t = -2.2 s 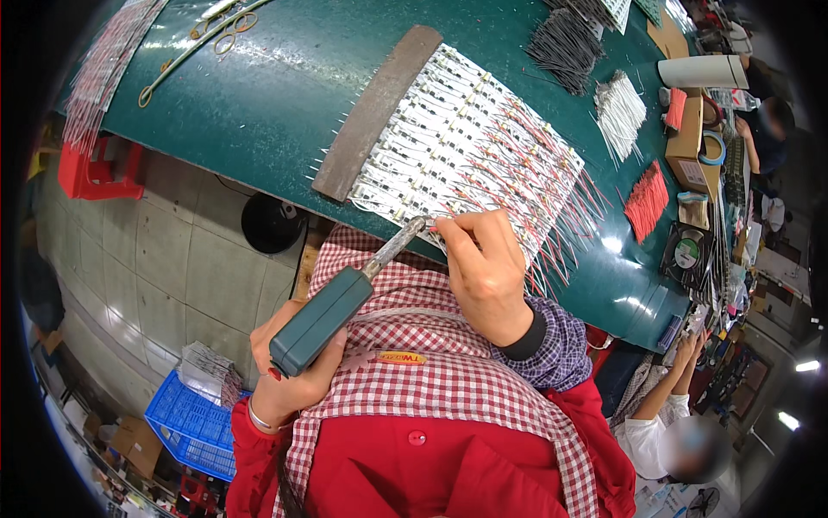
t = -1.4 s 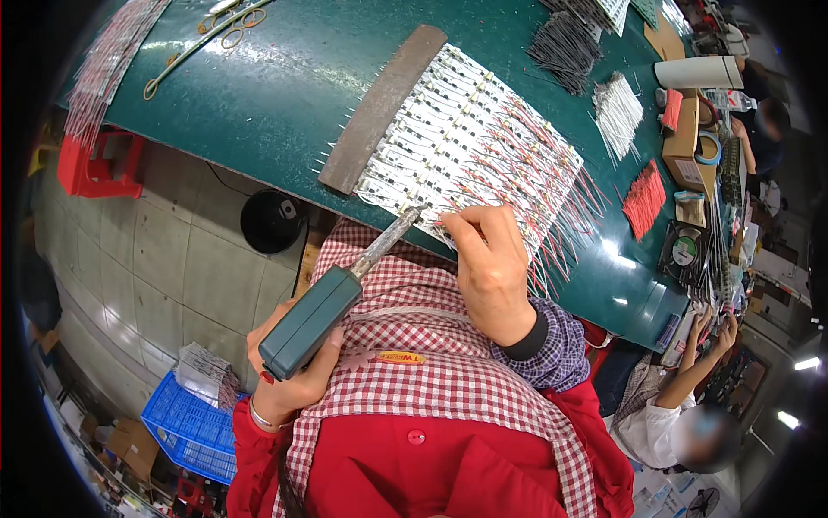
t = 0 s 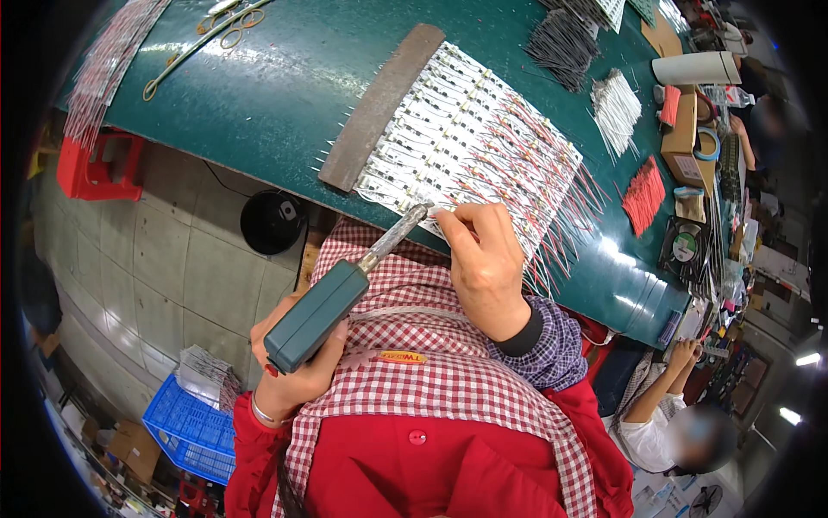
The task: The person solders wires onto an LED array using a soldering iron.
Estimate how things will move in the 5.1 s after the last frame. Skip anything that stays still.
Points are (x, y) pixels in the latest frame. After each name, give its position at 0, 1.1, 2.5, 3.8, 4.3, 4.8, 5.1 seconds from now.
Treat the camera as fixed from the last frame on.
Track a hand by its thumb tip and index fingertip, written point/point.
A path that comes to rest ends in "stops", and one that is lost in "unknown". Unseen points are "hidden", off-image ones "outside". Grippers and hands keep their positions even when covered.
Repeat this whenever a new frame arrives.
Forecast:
teal soldering gun: (333, 297) (331, 308) (287, 72) (273, 64) stops
long thin white strip: (199, 43) (199, 43) (199, 43) (242, 8) (206, 20) (301, 253) (318, 266)
small bunch of red wires: (437, 214) (432, 227) (576, 244) (640, 206) hidden hidden hidden
left hand: (338, 328)/(333, 305) (336, 337)/(328, 316) (278, 90)/(277, 113) (178, 64)/(173, 65) (155, 87)/(152, 88) (263, 341)/(270, 332) (280, 340)/(284, 334)
right hand: (457, 238)/(444, 210) (443, 245)/(435, 230) (585, 253)/(588, 249) (633, 194)/(638, 182) (555, 162)/(558, 148) (409, 193)/(411, 186) (392, 184)/(399, 185)

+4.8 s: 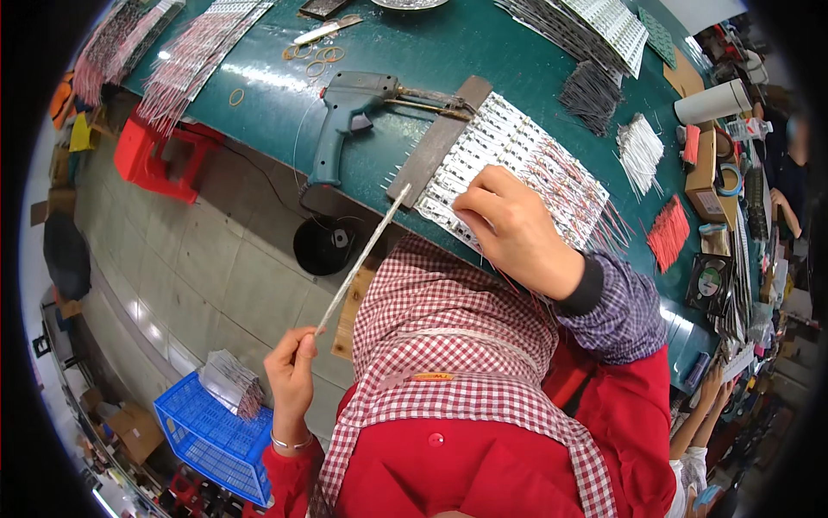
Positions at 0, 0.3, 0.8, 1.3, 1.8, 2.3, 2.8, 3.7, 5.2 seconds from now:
long thin white strip: (362, 259) (374, 275) (374, 274) (380, 266) (388, 259) (420, 228) (451, 185) (466, 164) (501, 191)
left hand: (310, 336)/(318, 331) (325, 340)/(330, 336) (330, 336)/(331, 329) (323, 334)/(326, 324) (333, 331)/(333, 309) (370, 309)/(377, 287) (396, 263)/(398, 250) (412, 253)/(413, 241) (462, 267)/(465, 251)
right hand: (462, 215)/(465, 210) (448, 209)/(453, 211) (449, 203)/(456, 201) (433, 214)/(436, 206) (431, 205)/(434, 194) (520, 186)/(528, 186) (543, 148)/(548, 147) (512, 117)/(510, 112) (531, 129)/(532, 127)

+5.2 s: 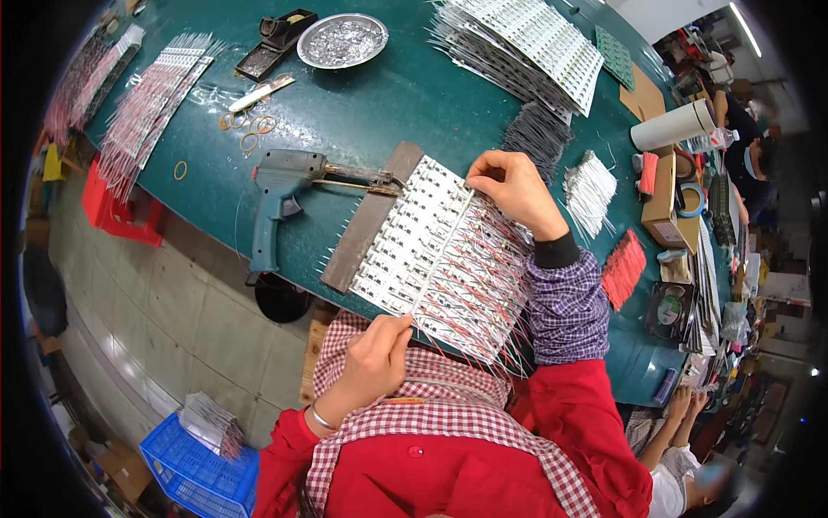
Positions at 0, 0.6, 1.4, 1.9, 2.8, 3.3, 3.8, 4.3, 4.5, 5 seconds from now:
teal soldering gun: (288, 171) (288, 171) (288, 171) (288, 171) (288, 171) (286, 178) (280, 172) (264, 172) stops
long thin white strip: (440, 253) (422, 231) (431, 216) (242, 112) (252, 118) stops
small bunch of black wires: hidden hidden hidden hidden (547, 124) (543, 127) (533, 135) stops
left hand: (404, 331)/(406, 317) (367, 319)/(395, 263) (359, 328)/(404, 255) (201, 212)/(210, 160) (243, 204)/(236, 181) (275, 228)/(247, 212) (267, 230)/(247, 204) (284, 240)/(266, 199) (284, 237)/(261, 194) (274, 232)/(265, 194)
right hand: (471, 181)/(472, 179) (442, 185)/(453, 179) (463, 173)/(467, 167) (530, 185)/(535, 169) (552, 135)/(553, 126) (548, 133)/(550, 130) (539, 144)/(541, 134) (531, 149)/(533, 142) (534, 148)/(536, 143) (548, 153)/(537, 136)

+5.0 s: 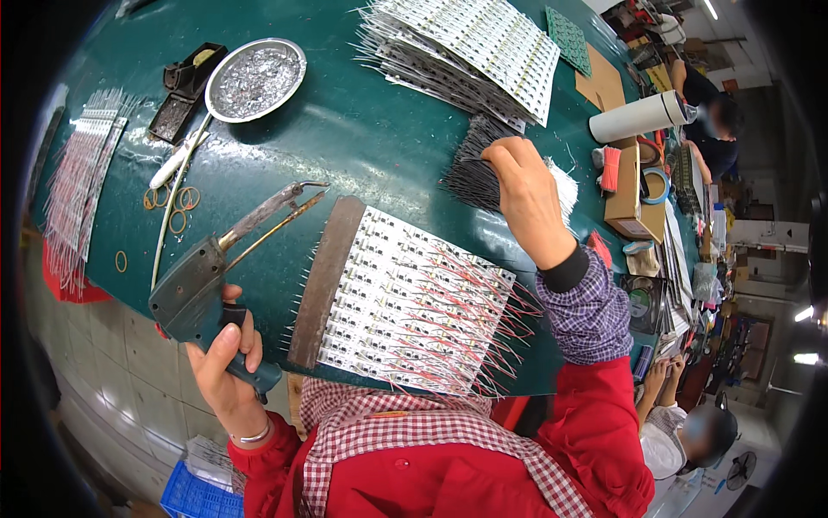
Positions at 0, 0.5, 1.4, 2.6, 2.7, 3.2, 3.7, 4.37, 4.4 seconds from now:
teal soldering gun: (198, 278) (208, 306) (337, 305) (330, 314) (330, 313) (327, 322) (336, 320) (321, 338) (322, 338)
small bunch of black wires: (477, 159) (454, 183) (409, 229) (408, 229) (407, 230) (403, 245) (401, 244) (400, 254) (398, 257)
left hand: (230, 328)/(209, 280) (256, 358)/(223, 294) (353, 341)/(341, 329) (348, 350)/(338, 334) (348, 350)/(338, 334) (342, 357)/(332, 341) (348, 355)/(336, 343) (339, 368)/(326, 350) (338, 369)/(327, 351)
right hand: (502, 173)/(488, 158) (429, 217)/(434, 212) (433, 242)/(418, 225) (436, 243)/(419, 227) (435, 243)/(418, 227) (432, 256)/(415, 238) (431, 256)/(413, 240) (426, 264)/(411, 245) (426, 267)/(411, 248)

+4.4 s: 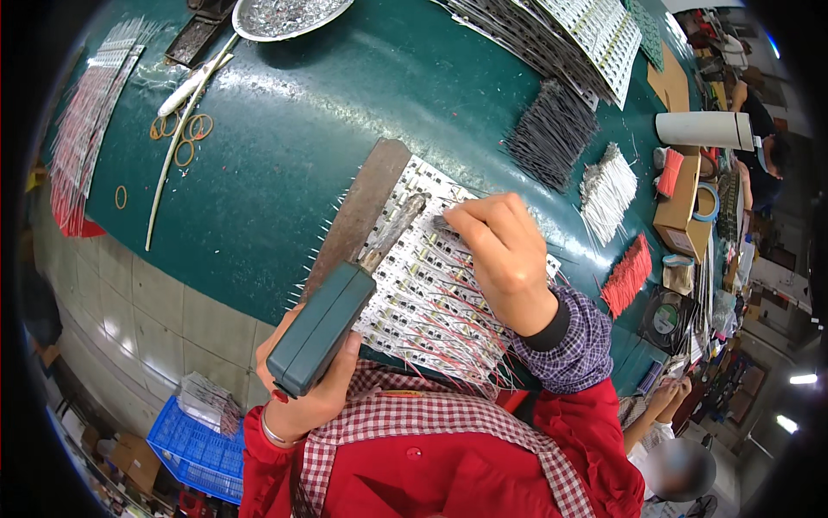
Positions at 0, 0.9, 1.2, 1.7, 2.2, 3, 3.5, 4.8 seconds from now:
teal soldering gun: (336, 307) (350, 309) (335, 318) (331, 326) (340, 324) (322, 337) (334, 338) (330, 352)
small bunch of black wires: (440, 221) (436, 219) (437, 218) (430, 231) (427, 233) (421, 248) (419, 248) (411, 262)
left hand: (350, 340)/(339, 318) (354, 344)/(345, 330) (348, 349)/(339, 331) (342, 356)/(332, 334) (347, 357)/(337, 341) (337, 366)/(325, 345) (341, 368)/(332, 350) (338, 377)/(327, 359)
right hand: (469, 238)/(456, 214) (465, 240)/(450, 214) (466, 241)/(448, 215) (463, 253)/(443, 229) (462, 255)/(437, 228) (450, 268)/(436, 240) (448, 268)/(429, 242) (443, 279)/(422, 258)

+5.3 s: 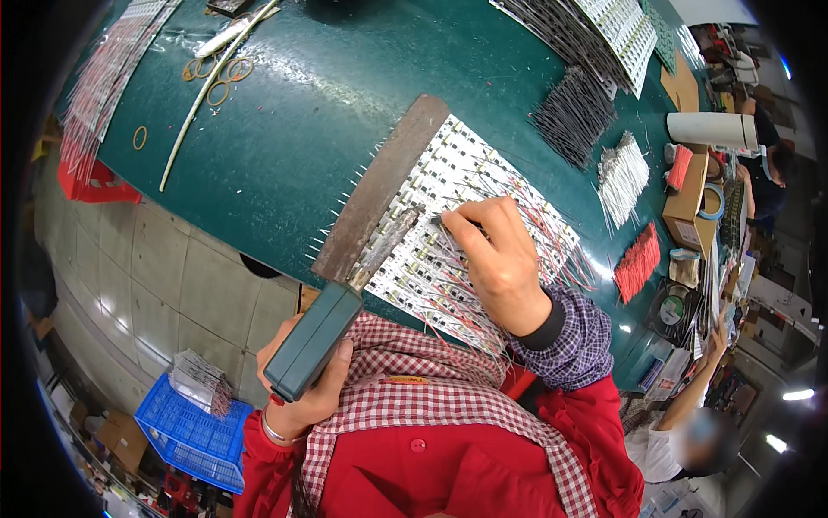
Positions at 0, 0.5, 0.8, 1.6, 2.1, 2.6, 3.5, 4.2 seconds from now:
teal soldering gun: (327, 322) (334, 325) (338, 324) (337, 325) (332, 326) (323, 330) (332, 334) (322, 344)
small bunch of black wires: (440, 221) (426, 232) (427, 233) (427, 230) (428, 235) (429, 239) (421, 243) (415, 257)
left hand: (342, 349)/(331, 326) (342, 354)/(332, 332) (344, 352)/(334, 331) (344, 354)/(334, 336) (344, 354)/(334, 335) (336, 359)/(327, 339) (340, 361)/(331, 344) (332, 371)/(323, 351)
right hand: (465, 244)/(453, 215) (457, 256)/(442, 229) stops

